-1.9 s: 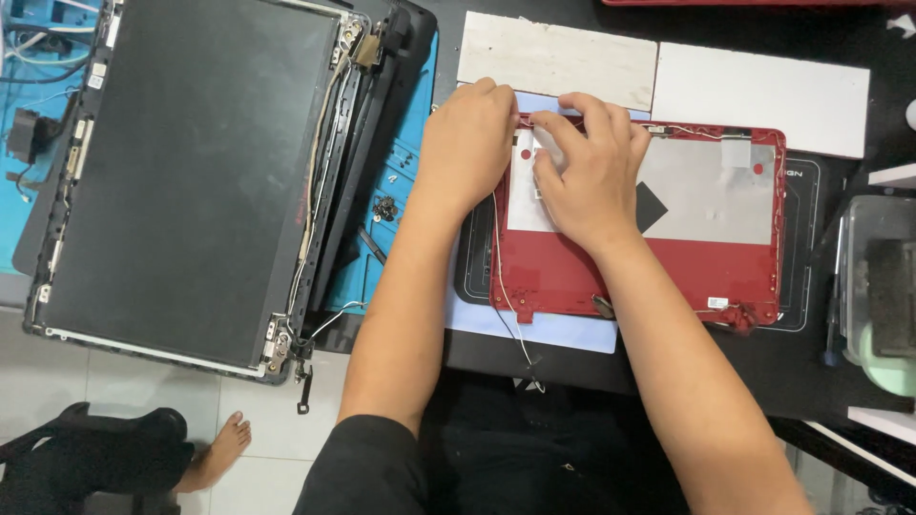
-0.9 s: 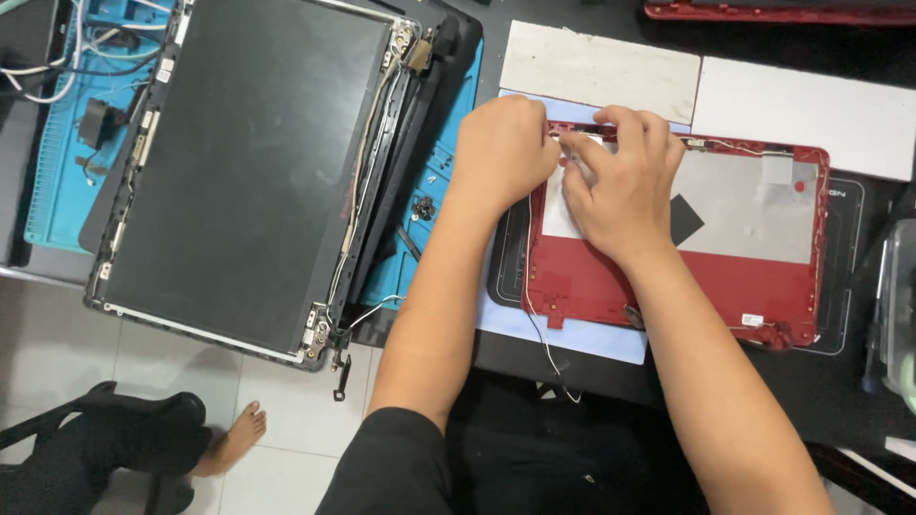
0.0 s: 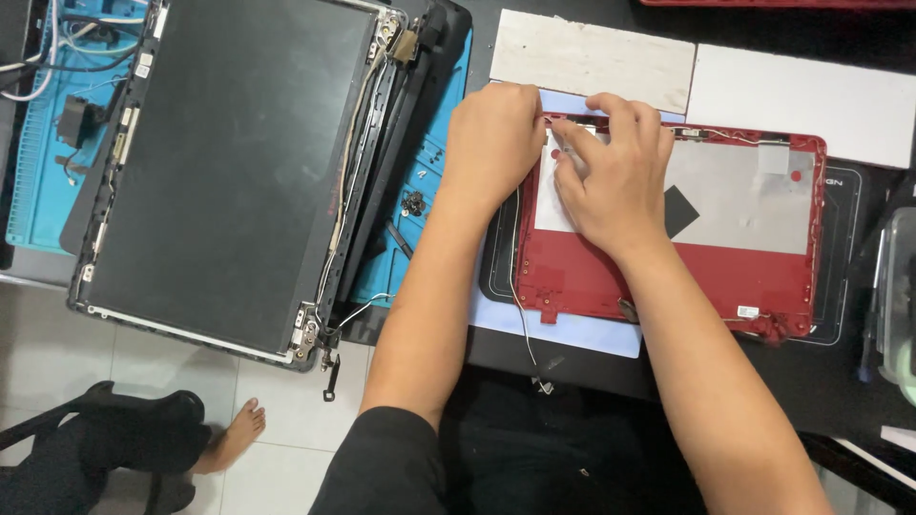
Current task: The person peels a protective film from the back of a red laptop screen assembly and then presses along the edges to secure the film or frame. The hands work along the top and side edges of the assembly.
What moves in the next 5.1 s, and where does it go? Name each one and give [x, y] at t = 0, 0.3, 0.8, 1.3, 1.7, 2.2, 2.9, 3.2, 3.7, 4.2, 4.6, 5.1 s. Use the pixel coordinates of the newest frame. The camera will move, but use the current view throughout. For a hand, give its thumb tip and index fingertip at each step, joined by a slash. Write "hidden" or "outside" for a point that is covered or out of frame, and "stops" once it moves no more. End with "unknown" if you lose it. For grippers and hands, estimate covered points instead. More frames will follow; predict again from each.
thin white antenna cable: [514, 252] [511, 252] [510, 248] [513, 253] [504, 246] [510, 246] [510, 245] [510, 244] [505, 246] [505, 248] [505, 249] [495, 252]
left hand: [537, 112]/[528, 115] [531, 118]/[523, 122] [533, 121]/[524, 116] [539, 118]/[534, 121] [539, 117]/[530, 111] [521, 116]/[521, 108] [533, 106]/[528, 105] [528, 111]/[522, 104] [529, 114]/[523, 114] [515, 128]/[517, 126] [516, 120]/[519, 119] [515, 132]/[510, 132]
right hand: [560, 159]/[555, 129] [559, 159]/[557, 131] [577, 152]/[569, 119] [563, 161]/[557, 122] [561, 161]/[552, 124] [558, 162]/[550, 129] [548, 167]/[548, 125] [542, 170]/[549, 121] [541, 168]/[546, 113] [536, 169]/[540, 121] stops

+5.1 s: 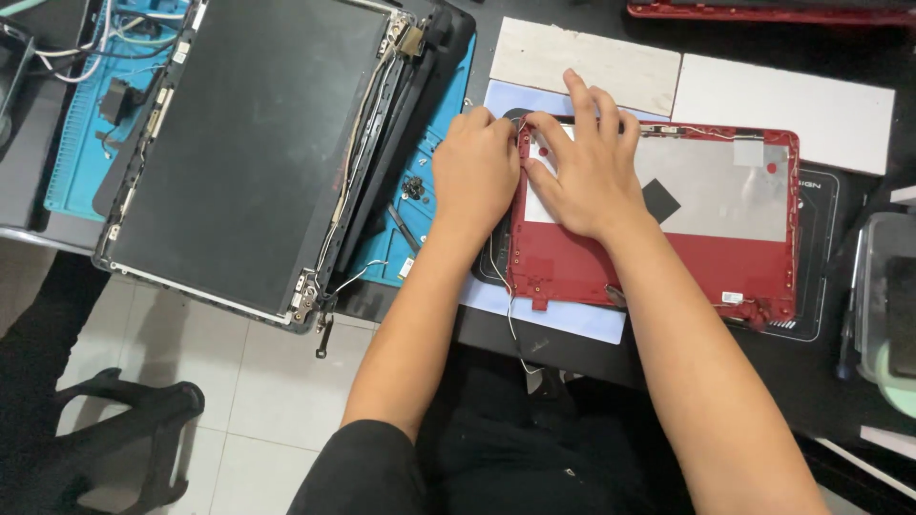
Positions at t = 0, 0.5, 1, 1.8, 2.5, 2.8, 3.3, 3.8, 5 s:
left hand: [512, 139]/[508, 139] [513, 150]/[515, 146] [520, 152]/[519, 145] [515, 143]/[504, 144] [515, 144]/[504, 147] [516, 148]/[505, 144] [512, 151]/[500, 156] [504, 147]/[500, 146] [522, 150]/[509, 160]

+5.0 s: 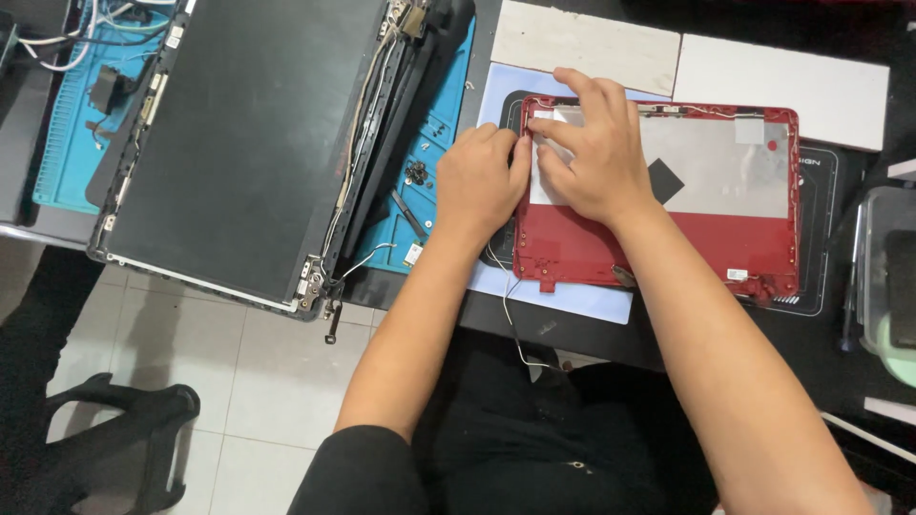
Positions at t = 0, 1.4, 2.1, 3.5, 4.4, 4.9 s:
thin white antenna cable: [490, 249] [515, 234] stops
left hand: [527, 140]/[514, 151] [535, 160]/[514, 164] [525, 153]/[509, 162] [522, 156]/[518, 147] [529, 160]/[524, 162] [533, 169]/[527, 152]
right hand: [545, 151]/[536, 128] [547, 156]/[528, 128] [563, 140]/[546, 118] [551, 156]/[528, 130] stops

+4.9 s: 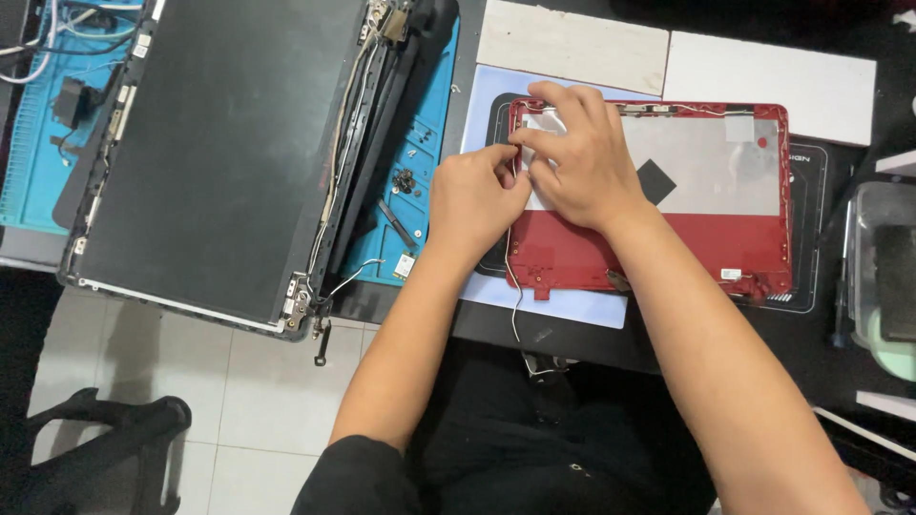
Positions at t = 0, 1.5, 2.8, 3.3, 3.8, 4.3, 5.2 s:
left hand: [524, 173]/[517, 154] [513, 163]/[514, 150] [506, 165]/[506, 145] [512, 163]/[506, 154] [526, 169]/[521, 162] [517, 183]/[526, 163] [526, 177]/[519, 129]

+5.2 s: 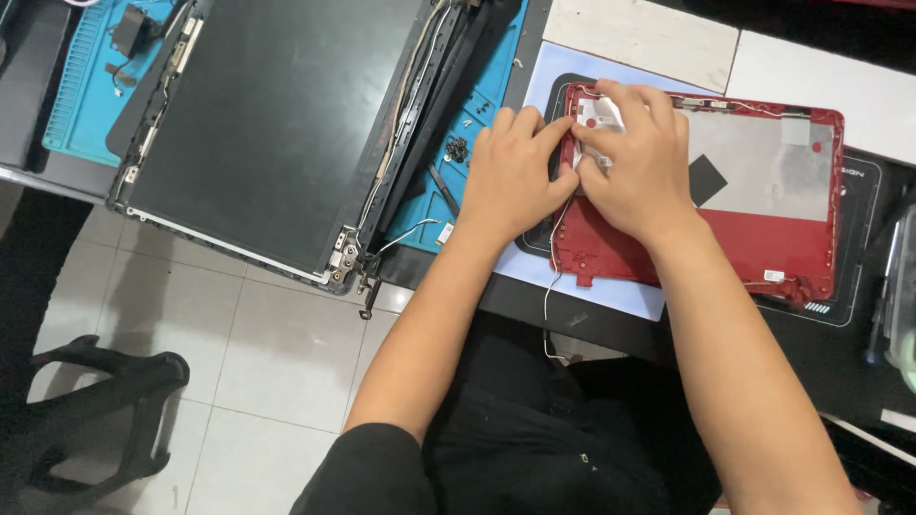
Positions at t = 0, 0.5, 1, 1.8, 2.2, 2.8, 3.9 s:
thin white antenna cable: [554, 232] [549, 231] [552, 231] [550, 241] [552, 266] [554, 280] [550, 264]
left hand: [570, 168]/[568, 119] [566, 169]/[575, 113] [556, 162]/[568, 128] [572, 174]/[545, 170] [577, 195]/[549, 189] [561, 188]/[549, 200] [565, 170]/[565, 173]

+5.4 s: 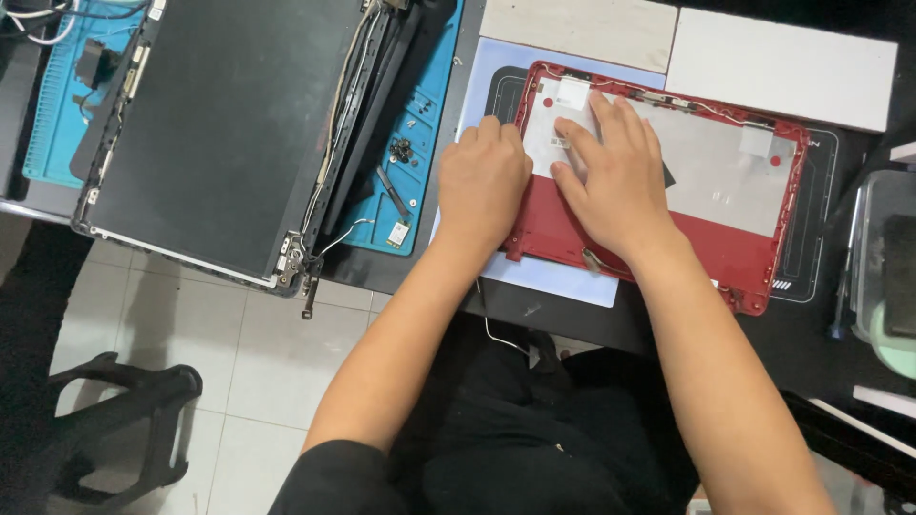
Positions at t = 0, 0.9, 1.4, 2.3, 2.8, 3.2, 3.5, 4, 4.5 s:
thin white antenna cable: [479, 283] [471, 273] [477, 276] [491, 303] [483, 287] [483, 284] [488, 290] [494, 298] [486, 293]
left hand: [512, 150]/[507, 154] [490, 145]/[490, 142] [494, 158]/[492, 159] [518, 178]/[519, 162] [512, 164]/[514, 151] [495, 170]/[498, 162] [507, 175]/[506, 167] [513, 180]/[513, 159] [507, 182]/[511, 151]
right hand: [559, 167]/[561, 123] [538, 164]/[521, 123] [534, 164]/[514, 125] [538, 161]/[517, 138] [536, 162]/[520, 135] [537, 162]/[518, 128] [529, 168]/[517, 128] [526, 167]/[513, 135] [530, 166]/[513, 137]

